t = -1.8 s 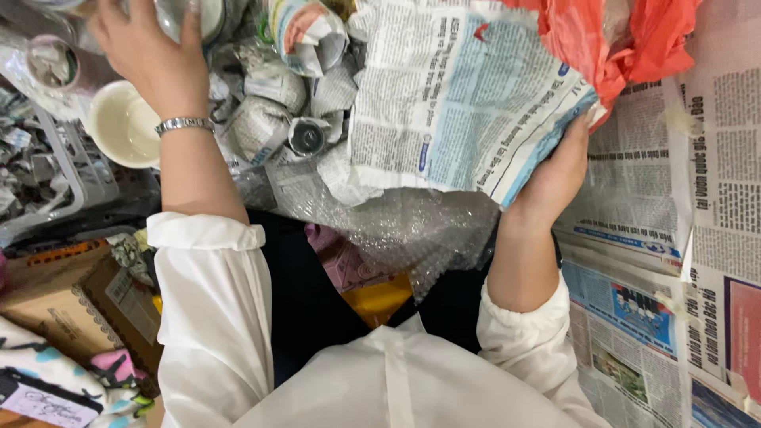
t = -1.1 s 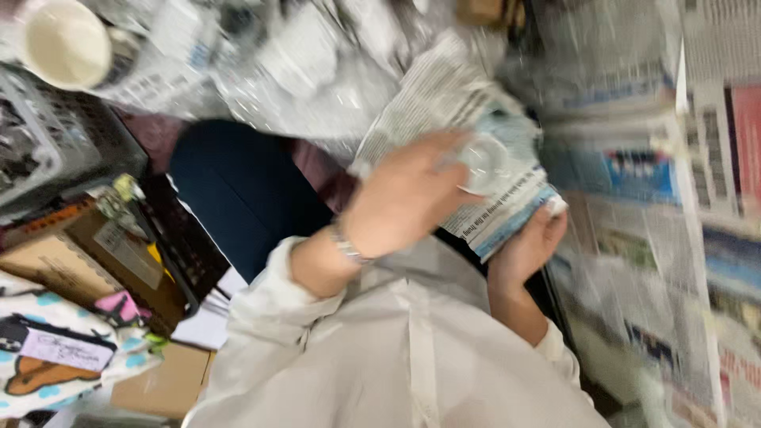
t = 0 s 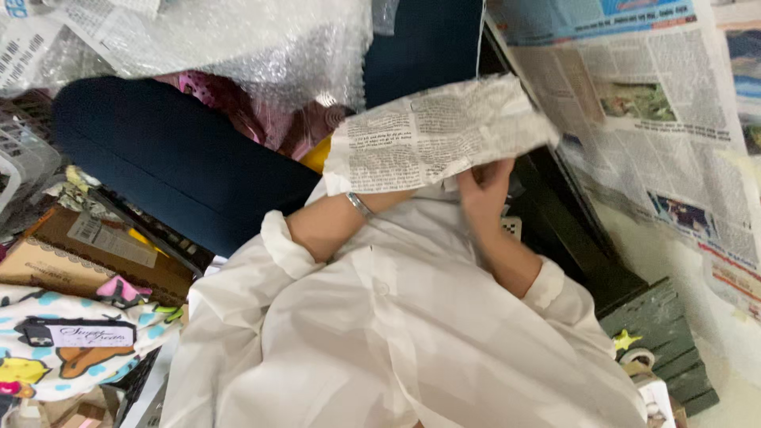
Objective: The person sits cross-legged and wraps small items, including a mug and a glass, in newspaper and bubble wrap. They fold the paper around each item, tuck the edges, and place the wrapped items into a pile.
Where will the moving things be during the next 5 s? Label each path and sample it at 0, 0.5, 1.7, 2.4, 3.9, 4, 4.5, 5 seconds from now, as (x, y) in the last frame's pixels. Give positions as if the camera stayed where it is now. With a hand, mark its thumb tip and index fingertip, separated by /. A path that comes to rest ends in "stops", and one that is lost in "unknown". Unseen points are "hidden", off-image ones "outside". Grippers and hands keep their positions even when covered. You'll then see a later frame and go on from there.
newspaper sheet with blue panel: (434, 133) (421, 88) (408, 60) (416, 74) (318, 165) (302, 158) (330, 165) (352, 160)
small white cup: (440, 140) (425, 146) hidden hidden hidden hidden hidden hidden
left hand: (453, 169)/(459, 129) (426, 169)/(428, 116) (418, 129)/(416, 76) (424, 137)/(425, 94) (341, 152)/(309, 116) (338, 168)/(306, 123) (339, 141)/(318, 124) (380, 198)/(379, 148)
right hand: (459, 167)/(491, 141) (438, 178)/(433, 163) (451, 138)/(465, 90) (440, 128)/(445, 80) (365, 166)/(330, 99) (363, 175)/(329, 76) (320, 186)/(296, 142) (350, 183)/(304, 174)

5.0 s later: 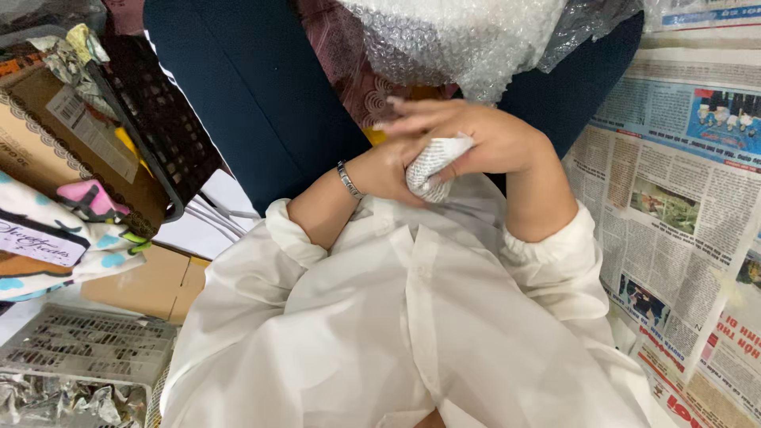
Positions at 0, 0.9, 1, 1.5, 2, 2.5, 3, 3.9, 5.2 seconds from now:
newspaper sheet with blue panel: (435, 164) (407, 143) (403, 145) (396, 140) (398, 136) (402, 132) (431, 102) (445, 79) (433, 128)
left hand: (428, 206)/(450, 163) (409, 162)/(438, 96) (394, 145)/(438, 88) (382, 77)/(418, 103) (385, 77)/(410, 88) (377, 69)/(411, 53) (433, 158)/(427, 60) (440, 141)/(423, 60) (420, 161)/(439, 121)
right hand: (438, 186)/(406, 158) (422, 176)/(407, 156) (413, 173)/(400, 147) (406, 199)/(387, 140) (429, 138)/(401, 121) (408, 118)/(393, 98) (443, 98)/(443, 71) (446, 75)/(442, 67) (448, 133)/(461, 90)

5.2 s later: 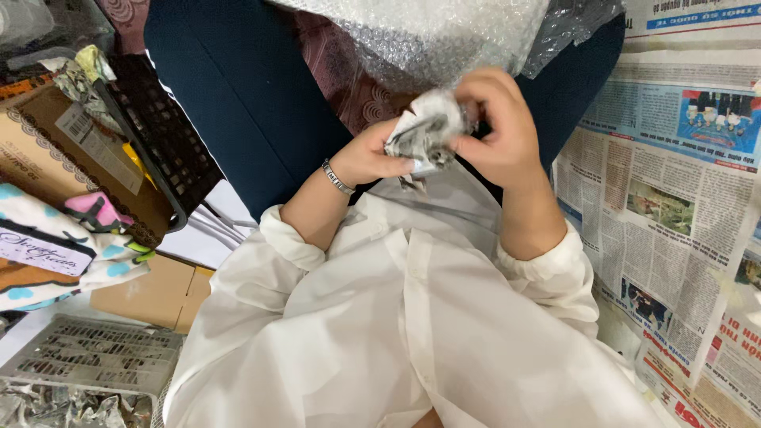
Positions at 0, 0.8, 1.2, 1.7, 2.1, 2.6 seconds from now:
newspaper sheet with blue panel: (426, 133) (415, 130) (408, 138) (403, 133) (397, 132) (405, 145)
left hand: (414, 166)/(432, 126) (415, 143)/(428, 98) (411, 149)/(425, 101) (406, 140)/(412, 96) (399, 127)/(410, 89) (403, 124)/(418, 102)
right hand: (439, 138)/(450, 96) (423, 156)/(441, 130) (420, 162)/(430, 137) (419, 142)/(427, 115) (400, 212)/(397, 127) (410, 133)/(400, 116)

